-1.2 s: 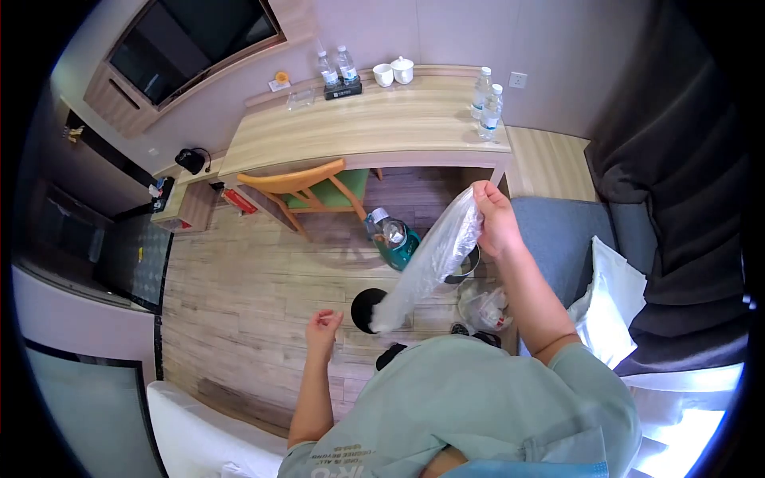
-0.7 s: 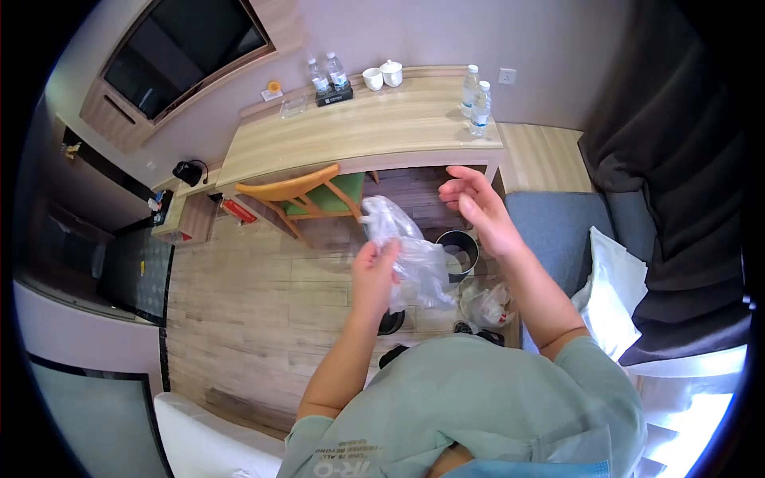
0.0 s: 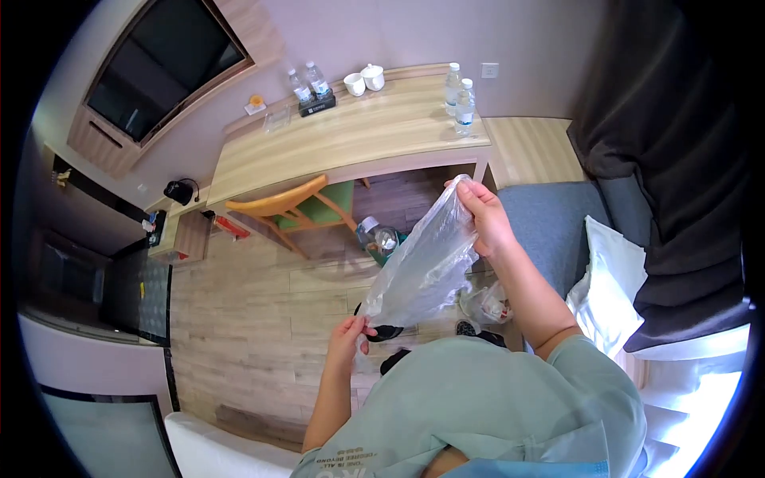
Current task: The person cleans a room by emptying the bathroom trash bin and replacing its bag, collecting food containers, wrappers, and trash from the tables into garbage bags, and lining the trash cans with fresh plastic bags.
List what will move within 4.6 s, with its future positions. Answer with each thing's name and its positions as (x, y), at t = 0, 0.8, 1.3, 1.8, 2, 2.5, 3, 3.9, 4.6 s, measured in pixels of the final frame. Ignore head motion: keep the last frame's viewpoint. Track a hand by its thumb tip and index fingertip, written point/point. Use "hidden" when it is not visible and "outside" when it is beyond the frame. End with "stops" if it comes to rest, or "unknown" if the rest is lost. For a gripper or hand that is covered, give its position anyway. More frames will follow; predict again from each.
clear plastic trash bag: (424, 265) (428, 263) (409, 258) (460, 201) (480, 220) (434, 209) (463, 286) (463, 285) (433, 274)
left hand: (361, 319)/(368, 322) (391, 258)/(395, 261) (267, 257)/(266, 243) (408, 311)/(403, 281) (408, 291)/(407, 288) (481, 263)/(477, 245) (393, 403)/(414, 382) (360, 362)/(368, 356) (412, 282)/(410, 281)
right hand: (464, 184)/(455, 186) (455, 207)/(445, 206) (405, 207)/(408, 204) (537, 120)/(532, 121) (543, 165)/(559, 159) (439, 283)/(435, 273) (455, 266)/(457, 263) (458, 266)/(460, 266) (435, 244)/(438, 252)

